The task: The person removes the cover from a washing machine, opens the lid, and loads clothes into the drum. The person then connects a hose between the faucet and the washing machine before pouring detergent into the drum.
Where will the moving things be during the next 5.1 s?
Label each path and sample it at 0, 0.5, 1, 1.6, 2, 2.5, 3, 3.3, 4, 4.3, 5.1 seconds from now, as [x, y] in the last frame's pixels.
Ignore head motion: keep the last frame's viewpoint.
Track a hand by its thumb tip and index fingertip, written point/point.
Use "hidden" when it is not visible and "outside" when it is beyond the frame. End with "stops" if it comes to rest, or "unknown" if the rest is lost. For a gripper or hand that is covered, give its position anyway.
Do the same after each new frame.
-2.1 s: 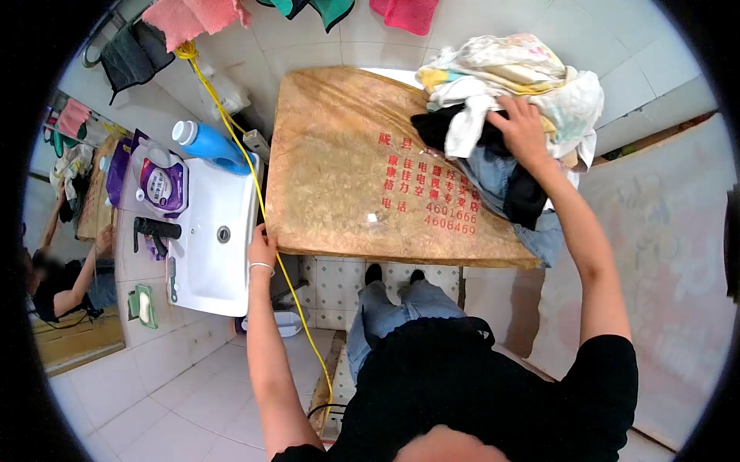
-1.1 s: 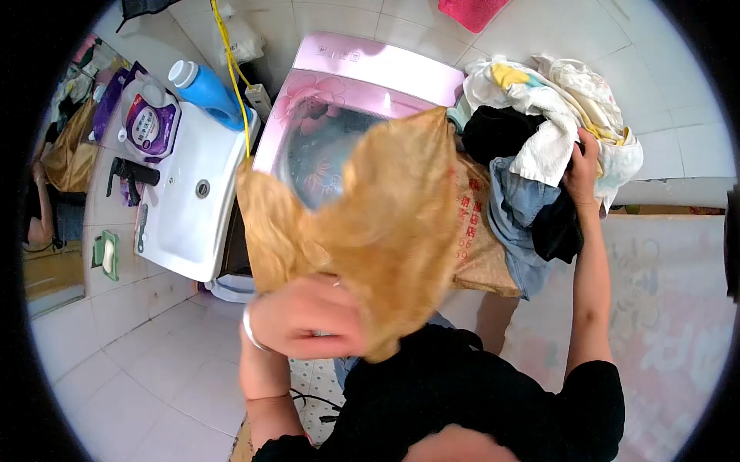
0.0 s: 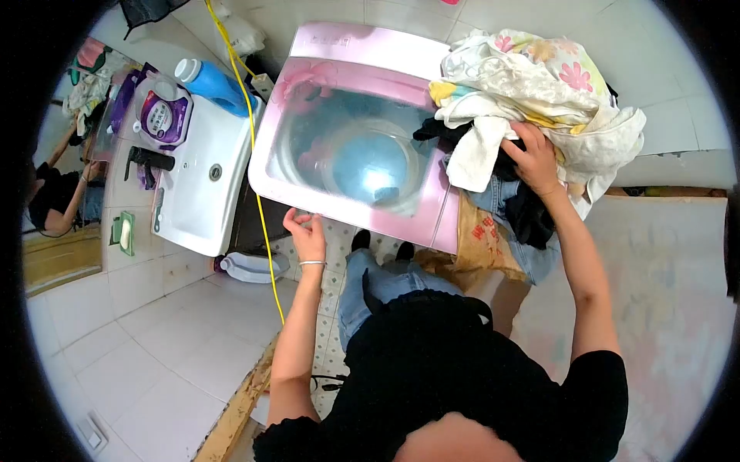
pink washer lid with window: [347, 150] [347, 150] [347, 150] [347, 150] [347, 150] [347, 150] [347, 150] [347, 150] [347, 150] [347, 150] [362, 118]
floral cloth: [555, 69] [541, 72] [539, 70] [551, 75] stops
cream and yellow garment: [532, 110] [502, 126] [517, 114] [521, 126] [521, 126] [521, 126] [521, 126] [521, 126] [521, 126] [521, 126] [530, 122]
black garment: [520, 202] [506, 209] [504, 220] [475, 207] [475, 207] [475, 207] [475, 207] [475, 207] [475, 207] [475, 207] [546, 193]
left hand: [316, 218]/[296, 210] [319, 208]/[286, 208] [283, 66]/[278, 75] [310, 38]/[297, 38] [306, 30]/[292, 31] [308, 30]/[296, 32] [308, 34]/[295, 36] [309, 28]/[295, 33] [307, 36]/[294, 38] [323, 66]/[312, 46] [348, 155]/[383, 147]
right hand: [517, 151]/[504, 139] [406, 183]/[390, 154] [461, 179]/[460, 173] [371, 101]/[361, 89] [396, 60]/[396, 54] [402, 61]/[408, 57] [387, 51]/[421, 44] [391, 55]/[419, 51] [391, 133]/[393, 97] [467, 171]/[456, 143] [519, 174]/[511, 151]

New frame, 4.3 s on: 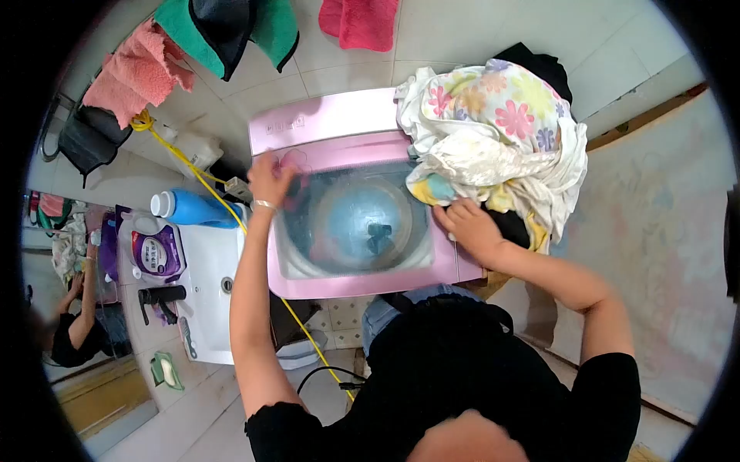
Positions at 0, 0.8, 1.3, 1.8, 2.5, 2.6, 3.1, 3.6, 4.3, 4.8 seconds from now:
pink washer lid with window: [353, 219] [349, 207] [330, 84] [348, 98] stops
beige hose: hidden hidden [346, 183] [346, 183] [346, 183] [343, 180] [352, 175] [322, 218] [254, 256] [166, 324]
floral cloth: [497, 104] [497, 104] [497, 104] [497, 104] [497, 104] [497, 104] [497, 104] [497, 104] [510, 112] [393, 86]
cream and yellow garment: [491, 167] [495, 149] [404, 190] stops
black garment: [509, 228] [532, 213] [506, 212] [482, 210] stops
left hand: [293, 168]/[273, 149] [363, 267]/[391, 252] [335, 58]/[347, 9] [311, 241]/[307, 241] [343, 262]/[331, 255] [344, 261]/[333, 255] [351, 260]/[339, 254] [325, 262]/[302, 249] [276, 214]/[230, 179] [169, 336]/[126, 263]
right hand: [458, 225]/[441, 206] [503, 212]/[491, 198] [471, 224]/[462, 216] [401, 253]/[386, 244] [386, 240]/[382, 237] [388, 243]/[383, 241] [387, 243]/[387, 241] [318, 230]/[320, 225] [520, 125]/[566, 96] [502, 157]/[536, 101]

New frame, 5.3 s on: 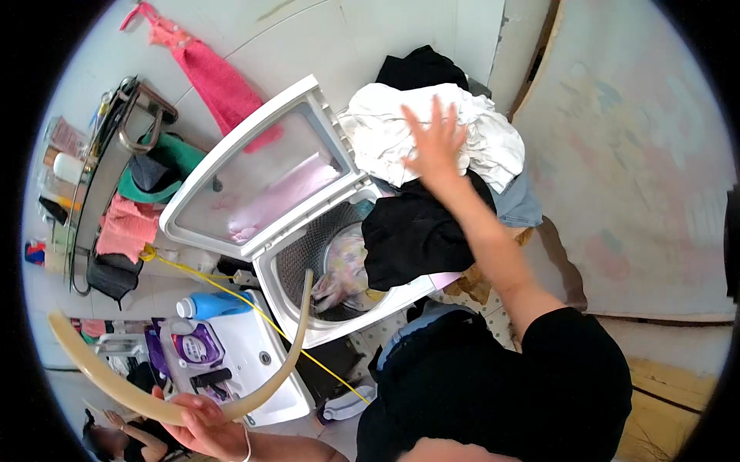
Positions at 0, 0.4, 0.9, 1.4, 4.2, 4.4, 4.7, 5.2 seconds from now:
beige hose: [197, 416] [199, 438] [199, 440] hidden hidden hidden [243, 391] [223, 403]
white T-shirt: [428, 133] [404, 94] [426, 45] hidden [354, 260] stops
black garment: [419, 233] [419, 233] [419, 233] [419, 233] hidden hidden [450, 228] [435, 230]
blue-gray garment: hidden [378, 171] [361, 140] hidden hidden hidden hidden hidden
white sock: hidden hidden hidden hidden [534, 95] [534, 95] [534, 95] [515, 99]
left hand: [178, 406]/[151, 387] [174, 431]/[147, 410] [184, 435]/[157, 409] unknown
right hand: [408, 157]/[405, 112] [448, 61]/[462, 48] outside unknown

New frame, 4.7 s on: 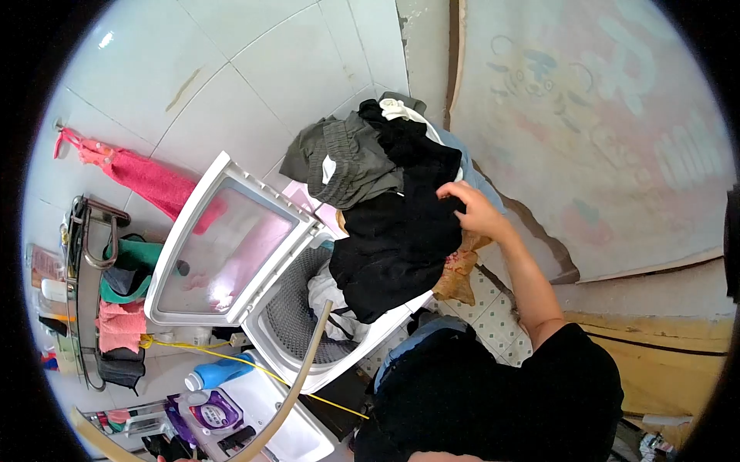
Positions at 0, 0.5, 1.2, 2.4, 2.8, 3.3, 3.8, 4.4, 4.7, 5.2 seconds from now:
beige hose: [254, 445] [237, 459] outside outside outside outside outside outside outside [281, 459]
black garment: [395, 252] [381, 259] [381, 259] [344, 262] [345, 113] [335, 131] [322, 147] [336, 145] stops
light blue jeans: [476, 179] [476, 179] [476, 179] [476, 179] [422, 160] [399, 166] [389, 178] [391, 187] stops
white sock: [410, 118] [394, 123] [376, 130] [333, 323] [333, 323] [333, 323] [333, 323] hidden hidden hidden

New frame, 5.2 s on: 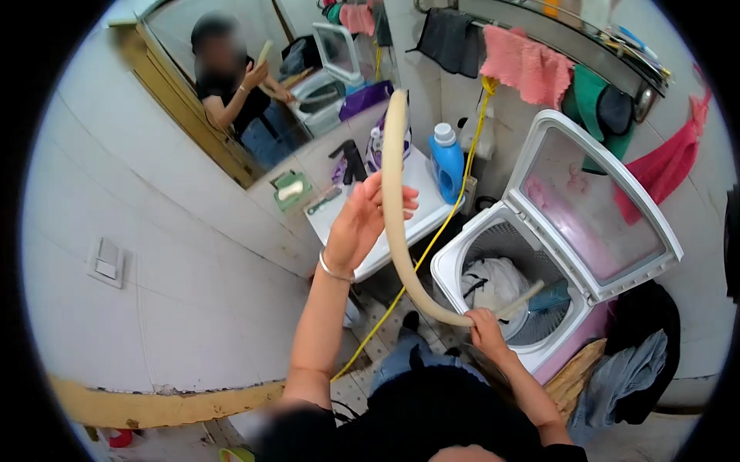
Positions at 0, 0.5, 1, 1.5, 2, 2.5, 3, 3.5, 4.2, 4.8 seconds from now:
beige hose: [402, 263] [589, 323] [431, 345] [414, 276] [408, 266] [390, 247] [406, 260] [409, 253] [403, 249] [398, 249]
black faucet: [350, 159] [350, 159] [350, 159] [350, 159] [350, 159] [350, 159] [355, 163] [358, 163] stops
left hand: [362, 182]/[401, 171] [452, 276]/[468, 302] [325, 256]/[332, 254] [351, 212]/[350, 216] [341, 196]/[345, 207] [332, 197]/[337, 206] [357, 194]/[358, 204] [358, 189]/[362, 197] [348, 189]/[346, 195] [350, 182]/[350, 190]
right hand: [473, 326]/[468, 315] [482, 339]/[483, 339] [514, 311]/[501, 296] [493, 283]/[486, 283] [482, 267]/[480, 271] [365, 178]/[366, 174] [337, 168]/[346, 178] [338, 170]/[342, 174] [342, 171]/[349, 173] [338, 169]/[354, 167]

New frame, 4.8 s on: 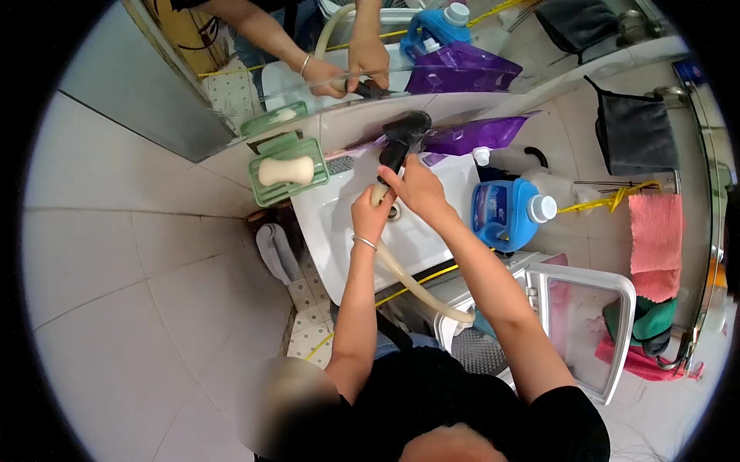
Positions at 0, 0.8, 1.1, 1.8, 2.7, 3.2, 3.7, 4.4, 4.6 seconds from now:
pink washer lid with window: [582, 326] [582, 326] [582, 326] [579, 332] [487, 342] stops
beige hose: [405, 278] [409, 282] [415, 285] [459, 317] [446, 312] [437, 316] stops
black faucet: [401, 139] [395, 119] [385, 125] stops
left hand: [392, 190]/[384, 198] [391, 170]/[390, 189] [388, 168]/[386, 184] [389, 163]/[388, 180] [375, 160]/[385, 174] [336, 231]/[334, 229] [467, 334]/[463, 320] [487, 410]/[488, 409] [494, 411]/[488, 403]
right hand: [387, 168]/[407, 168] [403, 140]/[396, 126] [417, 172]/[410, 151] [606, 372]/[616, 373] [450, 384]/[474, 364] [493, 402]/[508, 394] [501, 442]/[509, 441] [491, 438]/[496, 437] [491, 439]/[495, 437]

